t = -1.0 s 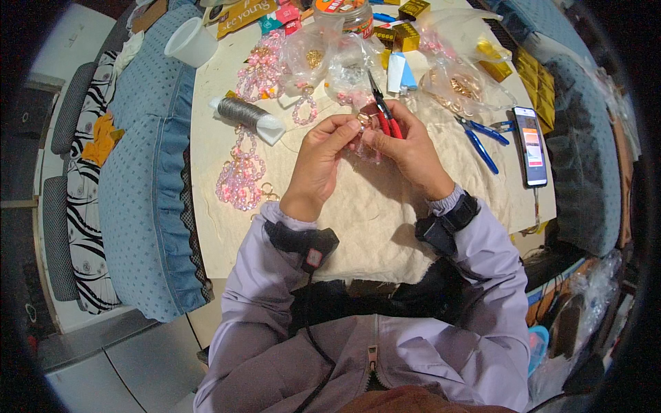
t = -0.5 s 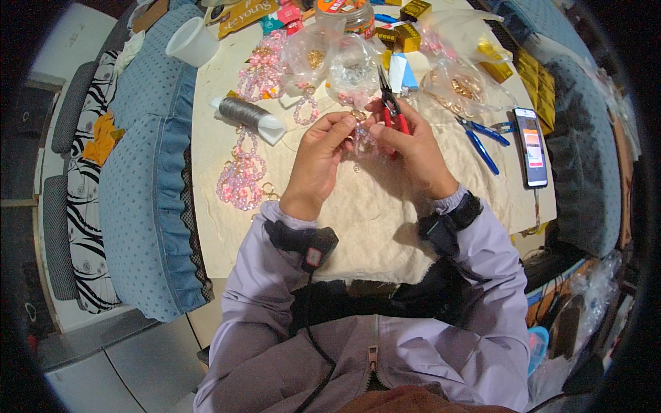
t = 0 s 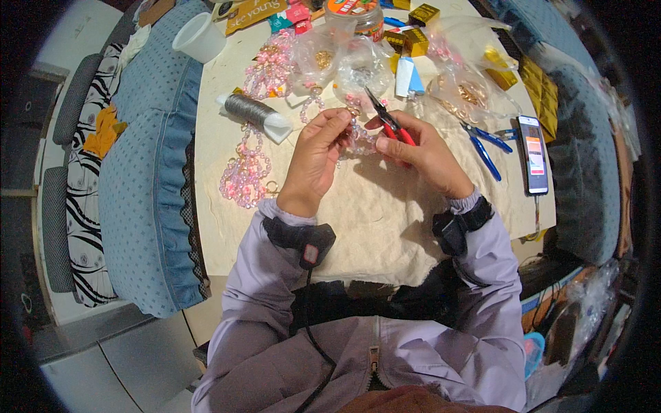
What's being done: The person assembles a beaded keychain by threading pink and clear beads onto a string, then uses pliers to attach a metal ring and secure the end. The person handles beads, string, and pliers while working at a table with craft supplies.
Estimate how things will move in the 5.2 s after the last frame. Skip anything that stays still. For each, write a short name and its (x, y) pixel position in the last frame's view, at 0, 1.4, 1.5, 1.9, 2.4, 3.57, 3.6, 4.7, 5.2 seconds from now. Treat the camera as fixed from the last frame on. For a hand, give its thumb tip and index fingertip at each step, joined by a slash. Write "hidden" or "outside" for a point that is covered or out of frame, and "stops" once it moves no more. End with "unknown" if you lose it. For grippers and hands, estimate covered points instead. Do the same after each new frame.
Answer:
red-handled pliers: (387, 119) (385, 151) (385, 150) (384, 150) (377, 149) stops
pink beaded keychain with metal ring: (357, 136) (348, 136) (349, 136) (351, 139) (348, 138) (350, 143) (350, 144) (348, 145) (344, 143)
left hand: (342, 115)/(347, 114) (336, 111)/(342, 108) (336, 111)/(342, 108) (341, 114)/(347, 111) (331, 109)/(346, 110) (346, 87)/(342, 107) (349, 88)/(343, 107) (343, 91)/(341, 109) (342, 91)/(340, 113)
right hand: (378, 143)/(372, 128) (386, 163)/(375, 171) (385, 161)/(375, 172) (385, 159)/(373, 170) (377, 163)/(371, 173) (371, 159)/(370, 171) (371, 160)/(370, 172) (369, 163)/(369, 176) (369, 162)/(386, 180)

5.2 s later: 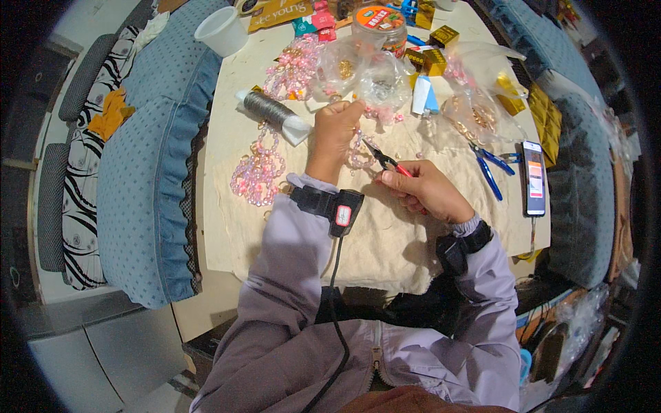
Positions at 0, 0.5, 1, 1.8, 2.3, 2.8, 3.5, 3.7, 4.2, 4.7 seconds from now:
red-handled pliers: (388, 163) (388, 163) (389, 163) (394, 158) (401, 159) stops
pink beaded keychain with metal ring: (359, 152) (362, 150) (361, 150) (371, 137) (369, 135) (371, 137) (375, 141) stops
left hand: (361, 102)/(357, 122) (366, 97)/(360, 118) (372, 93)/(367, 118) (373, 105)/(371, 102) (372, 101)/(367, 99) (377, 103)/(372, 103) (384, 107)/(377, 107) (384, 108)/(377, 107) (383, 106)/(376, 105) (387, 111)/(381, 108)
right hand: (383, 172)/(396, 191) (384, 178)/(383, 185) (385, 177)/(383, 184) (388, 171)/(389, 183) (398, 169)/(388, 176) (399, 167)/(389, 176) (397, 164)/(398, 183) (398, 165)/(391, 179) stops

